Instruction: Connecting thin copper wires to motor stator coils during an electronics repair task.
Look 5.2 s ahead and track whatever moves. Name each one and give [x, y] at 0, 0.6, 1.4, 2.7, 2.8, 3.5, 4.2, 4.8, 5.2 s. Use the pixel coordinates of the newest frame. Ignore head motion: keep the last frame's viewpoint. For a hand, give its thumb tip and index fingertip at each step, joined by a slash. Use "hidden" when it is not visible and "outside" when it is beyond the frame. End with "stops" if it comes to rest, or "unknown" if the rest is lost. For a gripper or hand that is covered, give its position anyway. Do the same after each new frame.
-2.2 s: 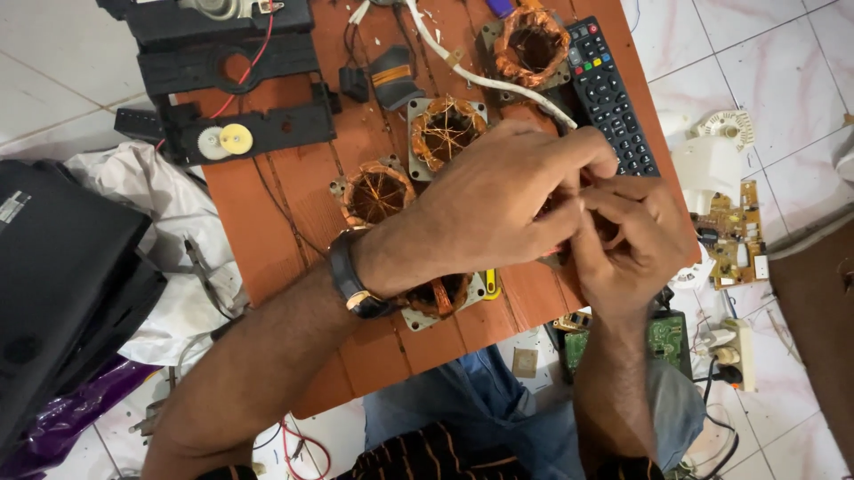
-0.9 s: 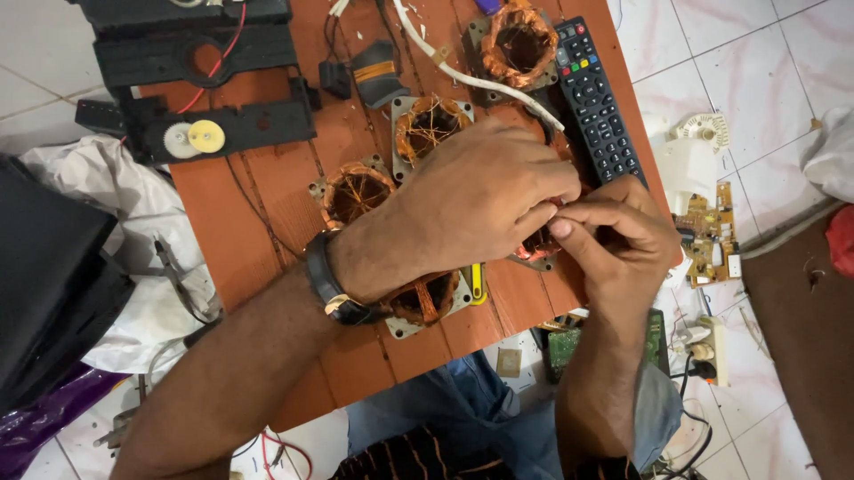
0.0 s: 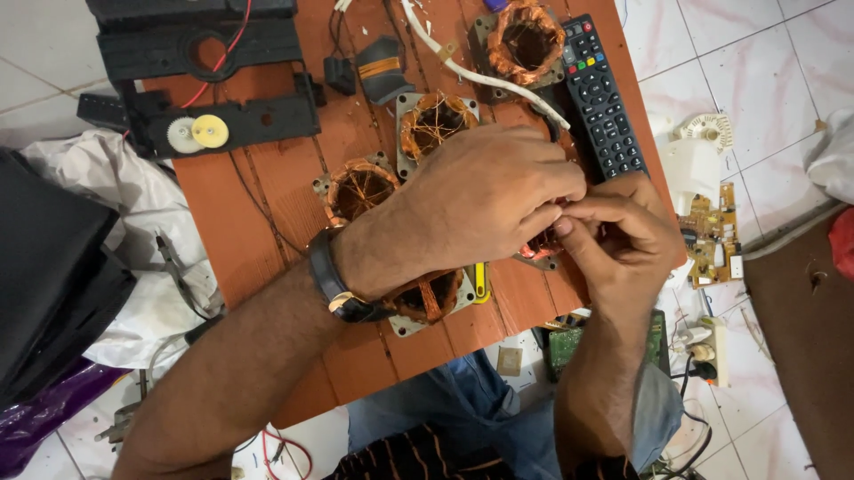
left hand: [559, 201]/[547, 204] [556, 205]/[548, 204] [581, 227]/[582, 214] [568, 220]/[563, 215] [569, 220]/[562, 215] [570, 215]/[565, 216] [571, 217]/[562, 224] [558, 209]/[534, 216] [567, 209]/[540, 217]
right hand: [556, 220]/[572, 206] [562, 210]/[581, 202] [565, 215]/[581, 212] [567, 233]/[583, 225] [566, 232]/[584, 224] [564, 225]/[567, 219] stops

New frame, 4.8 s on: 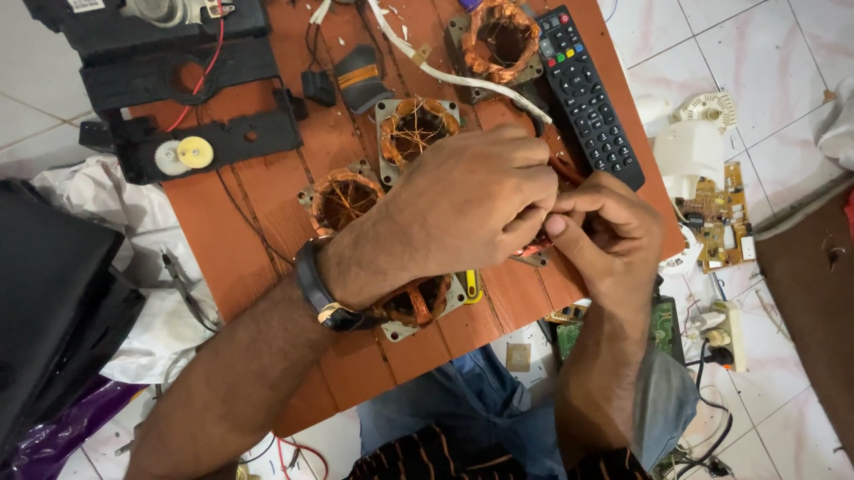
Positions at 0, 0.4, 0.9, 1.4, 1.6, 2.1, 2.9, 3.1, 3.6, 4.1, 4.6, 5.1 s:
thin copper wire ends: [551, 215] [550, 217] [552, 206] [548, 210] [547, 210] [547, 211] [563, 205] [548, 210] [554, 211] [563, 204] [562, 200] [548, 182]
left hand: [537, 202]/[514, 211] [545, 201]/[518, 211] [547, 197]/[527, 205] [546, 197]/[525, 208] [546, 196]/[524, 208] [541, 198]/[524, 206] [554, 208]/[557, 211] [545, 205]/[556, 189] [554, 193]/[540, 197] [549, 189]/[581, 171] [559, 183]/[547, 189] [547, 154]/[537, 152]
right hand: [548, 222]/[551, 209] [540, 223]/[550, 213] [554, 208]/[560, 202] [555, 211]/[553, 205] [554, 212]/[550, 205] [553, 213]/[548, 209] [558, 213]/[554, 214] [555, 214]/[551, 215] [555, 217]/[563, 211] [576, 209]/[586, 203] [554, 208]/[561, 205] [554, 195]/[561, 175]

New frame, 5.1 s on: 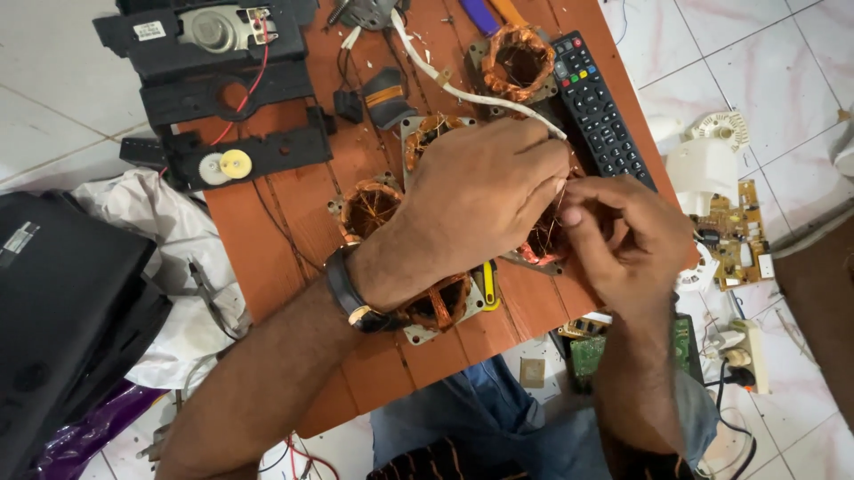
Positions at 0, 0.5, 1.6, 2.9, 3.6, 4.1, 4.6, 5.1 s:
thin copper wire ends: [560, 197] [552, 200] [565, 216] [567, 211] [560, 220] [559, 220] hidden hidden
left hand: [560, 171]/[550, 170] [550, 184]/[540, 183] [549, 197]/[542, 205] [547, 202]/[542, 205] [558, 212]/[579, 198] [557, 208]/[576, 194] [566, 211]/[575, 189] [564, 220]/[579, 191]
right hand: [566, 210]/[572, 191] [536, 210]/[563, 194] [570, 201]/[584, 193] [570, 210]/[580, 200] [558, 229]/[564, 212] stops

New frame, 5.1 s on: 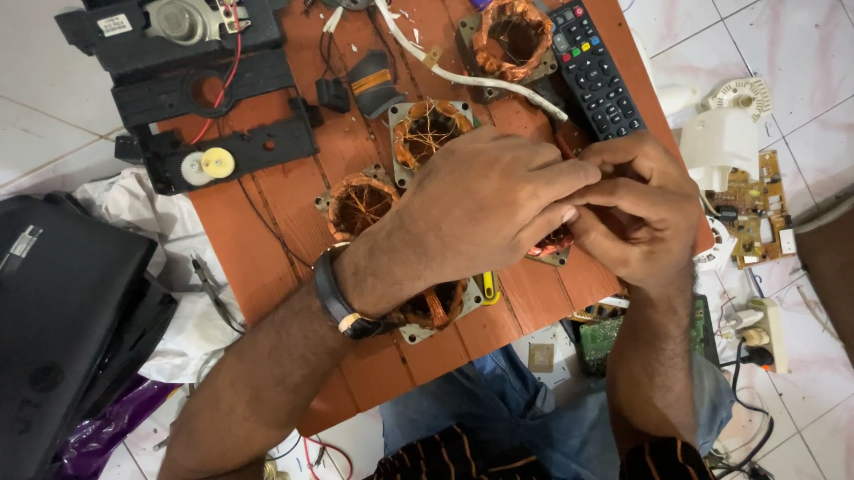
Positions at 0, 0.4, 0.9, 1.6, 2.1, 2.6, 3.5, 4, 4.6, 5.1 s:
left hand: [570, 203]/[585, 171] [566, 199]/[580, 173] [566, 202]/[578, 179] [560, 198]/[571, 181] [561, 200]/[562, 194] [554, 203]/[552, 198] [558, 198]/[542, 204] [550, 198]/[541, 205] [558, 201]/[550, 198] [560, 188]/[544, 187]
right hand: [565, 213]/[571, 196] [565, 211]/[572, 194] [564, 216]/[571, 200] [564, 214]/[572, 198] [572, 216]/[581, 201] [570, 218]/[573, 203] [563, 228]/[577, 219] [558, 231]/[578, 225] [553, 227]/[564, 213] [560, 218]/[569, 205]

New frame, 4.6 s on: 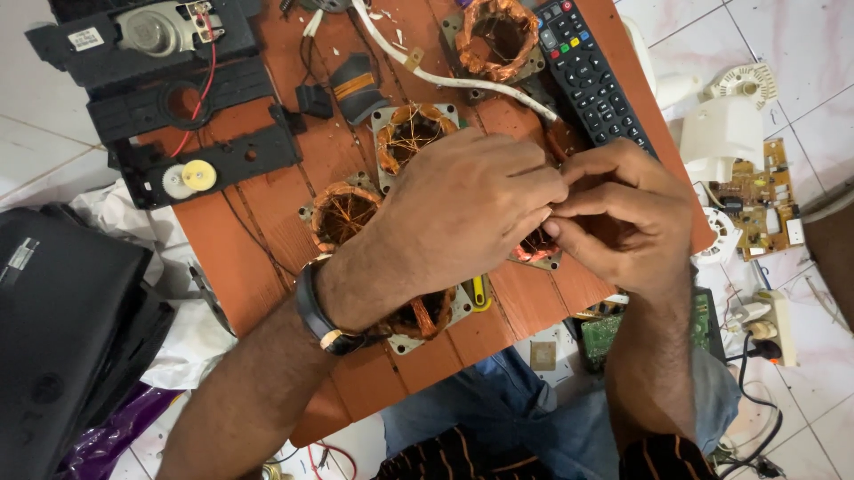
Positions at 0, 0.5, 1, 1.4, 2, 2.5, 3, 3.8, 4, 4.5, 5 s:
left hand: [549, 203]/[541, 200] [550, 189]/[534, 189] [546, 189]/[530, 193] [540, 193]/[516, 197] [540, 201]/[506, 213] [539, 199]/[510, 210] [537, 199]/[509, 208] [547, 208]/[517, 212] [539, 213]/[508, 222] [533, 209]/[507, 217] [534, 205]/[505, 216]
right hand: [548, 227]/[558, 213] [554, 218]/[563, 204] [545, 225]/[556, 213] [545, 228]/[554, 219] [545, 236]/[552, 229] [546, 233]/[554, 227] [544, 233]/[550, 227] [555, 229]/[580, 237] [549, 231]/[577, 237] [547, 231]/[571, 236] [541, 233]/[558, 231]

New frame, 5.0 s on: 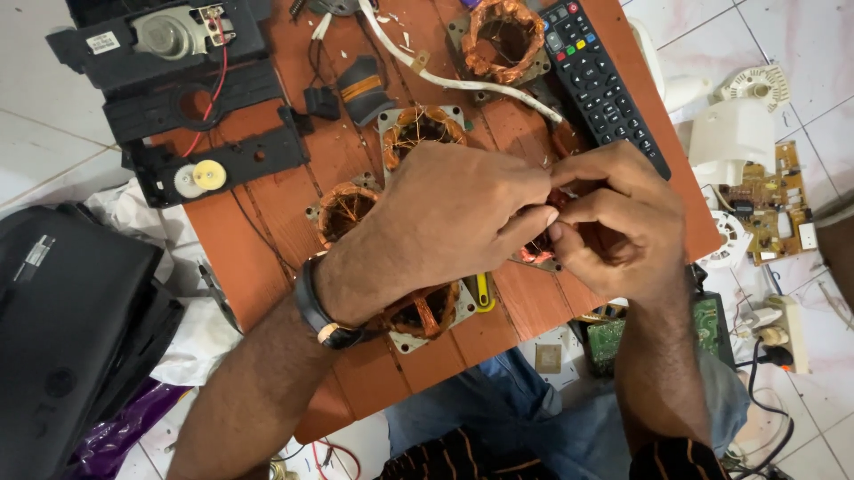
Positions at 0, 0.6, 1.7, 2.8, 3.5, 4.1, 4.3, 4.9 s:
thin copper wire ends: [556, 215] [552, 211] [550, 225] [550, 229] [547, 231] [538, 230] stops
left hand: [541, 204]/[512, 215] [541, 202]/[512, 214] [534, 208]/[513, 209] [544, 226]/[528, 223] [521, 232]/[518, 232] [519, 231]/[523, 219] stops
right hand: [549, 232]/[565, 230] [544, 231]/[554, 222] [564, 247]/[565, 233] [556, 236]/[563, 225] [559, 235]/[562, 220] [555, 236]/[555, 227] stops

